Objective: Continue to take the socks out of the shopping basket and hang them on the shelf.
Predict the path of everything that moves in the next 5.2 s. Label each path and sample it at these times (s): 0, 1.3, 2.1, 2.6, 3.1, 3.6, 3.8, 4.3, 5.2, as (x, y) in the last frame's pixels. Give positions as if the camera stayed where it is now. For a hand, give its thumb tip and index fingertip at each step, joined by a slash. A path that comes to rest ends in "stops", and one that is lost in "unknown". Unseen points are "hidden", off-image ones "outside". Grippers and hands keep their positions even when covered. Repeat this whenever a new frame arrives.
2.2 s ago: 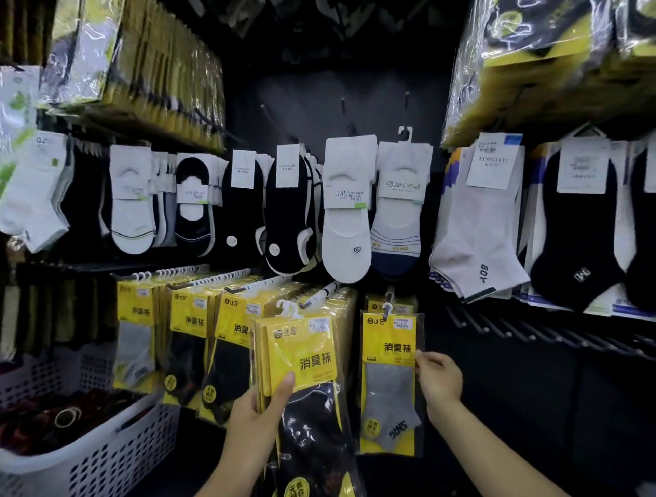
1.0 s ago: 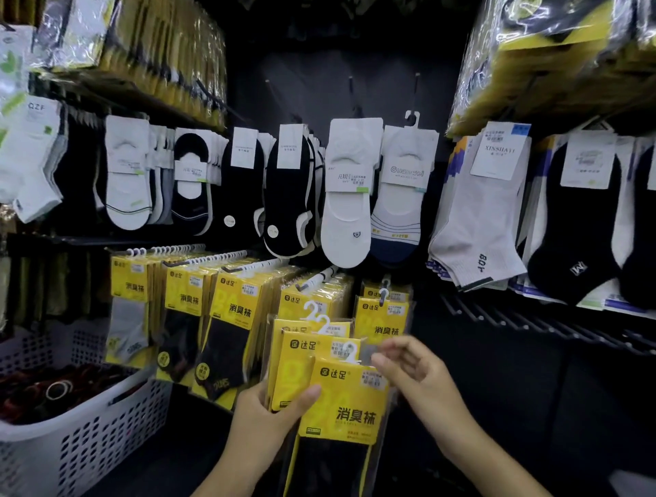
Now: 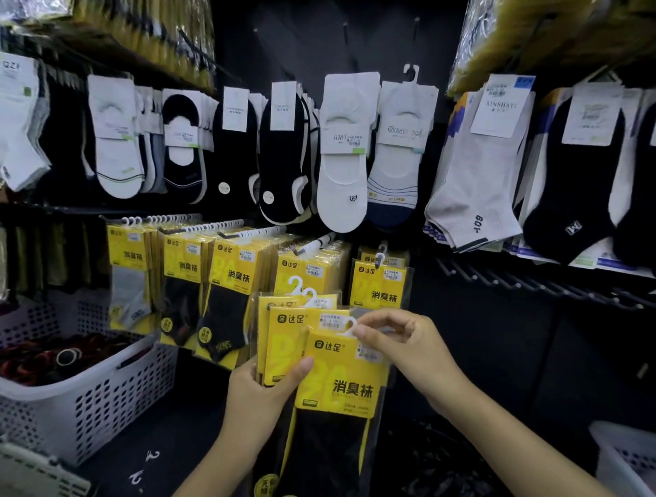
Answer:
yellow pack of black socks: (334, 413) (373, 310) hidden hidden hidden hidden hidden hidden hidden
yellow pack of black socks: (290, 348) (312, 376) (380, 359) (374, 329) (392, 285) hidden hidden hidden hidden
yellow pack of black socks: hidden hidden (283, 361) (297, 363) (354, 373) (372, 357) (372, 341) (379, 318) hidden
left hand: (310, 364)/(302, 352) (295, 324)/(295, 331) (264, 307)/(255, 342) (281, 311)/(268, 353) (345, 325)/(350, 321) (347, 319)/(343, 302) (351, 309)/(345, 296) (359, 303)/(350, 293) outside
right hand: (355, 329)/(353, 324) (367, 319)/(360, 321) (396, 291)/(390, 288) (403, 304)/(416, 310) (370, 328)/(366, 323) (386, 306)/(384, 302) (385, 297)/(384, 302) (385, 310)/(391, 314) outside

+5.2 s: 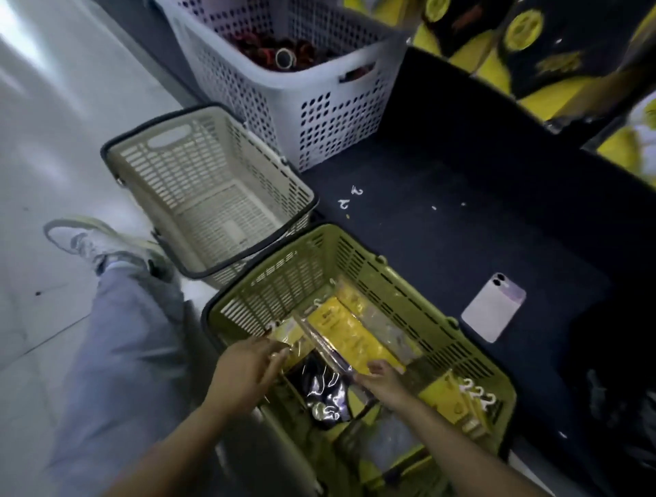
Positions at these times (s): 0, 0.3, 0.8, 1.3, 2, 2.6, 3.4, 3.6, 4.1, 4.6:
yellow pack of black socks: (326, 354) (320, 354) (309, 361) (416, 351) hidden hidden hidden hidden hidden hidden
yellow pack of black socks: hidden hidden hidden (349, 272) hidden hidden outside hidden outside outside
left hand: (289, 346)/(290, 349) (291, 336)/(287, 350) (295, 335)/(289, 352) (393, 284)/(388, 285) unknown
right hand: (354, 378)/(367, 369) (330, 394)/(347, 384) (332, 390)/(338, 377) (424, 395)/(426, 374) unknown

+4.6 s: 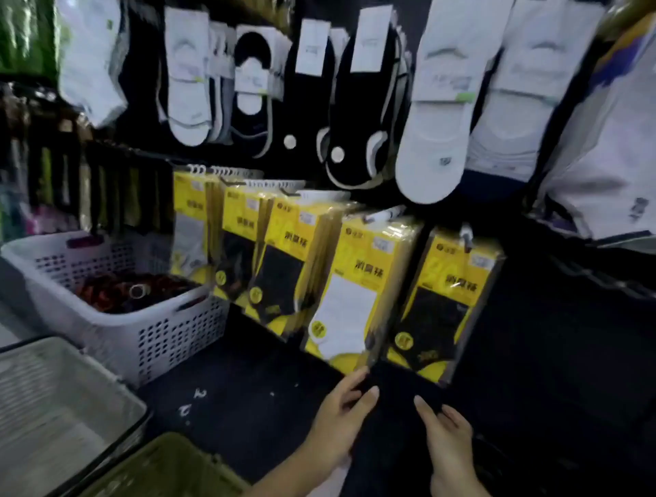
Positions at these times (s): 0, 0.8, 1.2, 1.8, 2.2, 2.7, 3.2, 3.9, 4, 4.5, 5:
yellow pack of black socks: hidden outside outside outside outside outside (232, 496) (454, 368) (463, 355) (453, 330) (466, 277)
yellow pack of black socks: hidden hidden hidden hidden hidden hidden (154, 493) (309, 316) (309, 297) (349, 311) (402, 368)
left hand: (375, 383)/(370, 363) outside outside outside outside outside (232, 446)/(241, 450) (309, 259)/(286, 300) (310, 245)/(277, 284) (339, 257)/(301, 297) (394, 305)/(390, 314)
right hand: (412, 397)/(438, 402) outside outside outside outside outside outside/(274, 455) (498, 324)/(496, 313) (501, 311)/(502, 300) (477, 284)/(487, 298) (429, 321)/(437, 318)

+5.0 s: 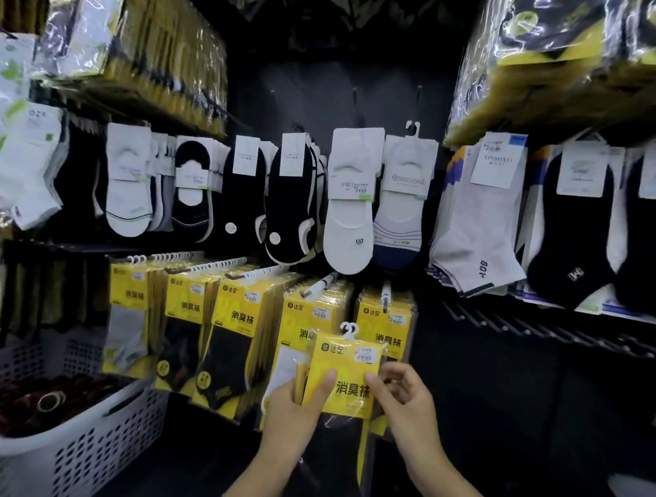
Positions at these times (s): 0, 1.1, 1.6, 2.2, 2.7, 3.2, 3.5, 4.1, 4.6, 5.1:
yellow pack of black socks: (336, 418) (380, 387) (368, 361) (368, 361) hidden hidden hidden hidden hidden hidden
yellow pack of gray socks: hidden (295, 388) (312, 417) (407, 408) (376, 372) (382, 315) (382, 315) hidden hidden hidden
yellow pack of black socks: hidden (264, 352) (285, 367) (287, 420) (299, 406) (352, 414) (395, 403) (379, 378) stops
left hand: (334, 368)/(333, 376) (284, 333)/(261, 376) (307, 353)/(311, 367) (285, 348)/(280, 382) (292, 335)/(300, 345) (343, 343)/(353, 351) (340, 343)/(355, 339) (333, 387)/(347, 378) outside outside
right hand: (365, 376)/(371, 372) (396, 322)/(391, 325) (377, 351)/(371, 353) (423, 335)/(418, 337) (410, 337)/(418, 348) (371, 364)/(364, 359) (414, 344)/(410, 341) (408, 382)/(413, 383) outside outside

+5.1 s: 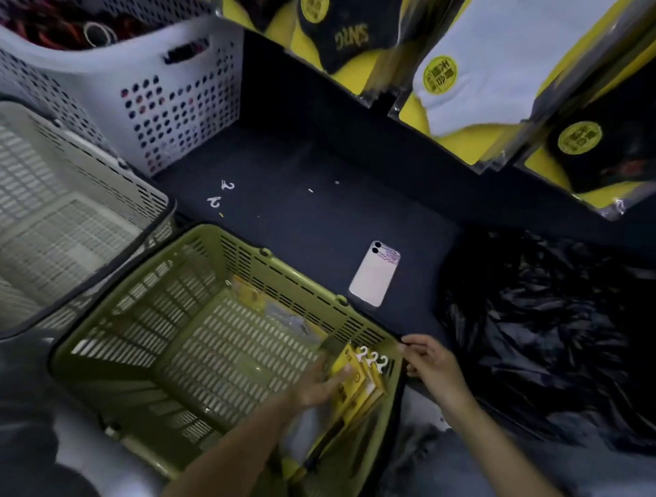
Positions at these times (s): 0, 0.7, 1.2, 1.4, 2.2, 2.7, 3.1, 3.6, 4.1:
yellow pack of gray socks: (280, 314) (280, 314) (269, 312) (260, 314) (307, 298) (565, 360) hidden hidden hidden
yellow pack of gray socks: (326, 410) (273, 385) (127, 354) (137, 349) (221, 333) (436, 312) hidden hidden hidden
left hand: (351, 369)/(351, 364) (296, 352)/(296, 352) (90, 307)/(99, 304) (105, 306)/(111, 307) (195, 260)/(198, 260) (461, 206)/(434, 207) outside outside outside
right hand: (398, 349)/(400, 343) (377, 335)/(380, 333) (304, 344)/(312, 326) (298, 334)/(302, 316) (361, 329)/(351, 334) (548, 285)/(519, 243) unknown

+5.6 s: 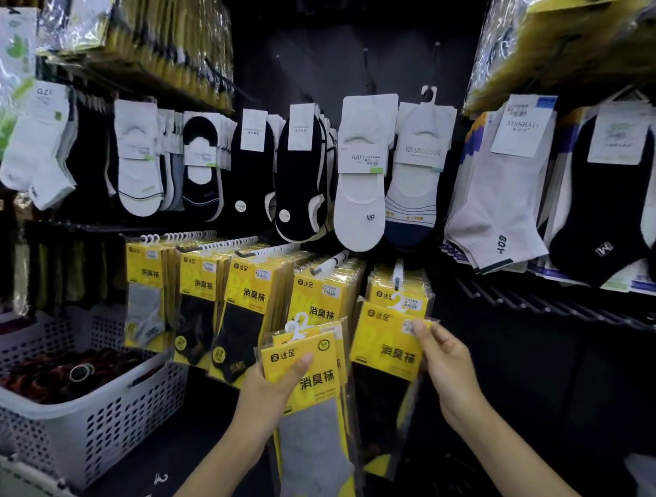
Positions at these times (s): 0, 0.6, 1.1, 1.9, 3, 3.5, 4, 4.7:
yellow pack of black socks: (381, 384) (395, 368) (397, 352) hidden hidden hidden hidden hidden
yellow pack of black socks: (336, 343) (339, 337) (375, 387) (402, 376) (402, 308) (402, 308) hidden hidden
yellow pack of gray socks: (311, 420) (308, 405) (334, 417) (325, 407) (334, 453) (386, 407) (381, 375) (389, 354)
left hand: (312, 356)/(313, 352) (308, 348)/(305, 344) (336, 356)/(329, 351) (327, 339)/(325, 335) (349, 387)/(348, 372) (377, 328)/(376, 317) (371, 317)/(364, 299) (387, 307)/(371, 284)
right hand: (414, 322)/(400, 319) (411, 291)/(405, 303) (402, 314)/(406, 308) (413, 299)/(409, 299) (338, 346)/(338, 349) (414, 322)/(405, 319) (408, 306)/(403, 313) (412, 302)/(413, 282)

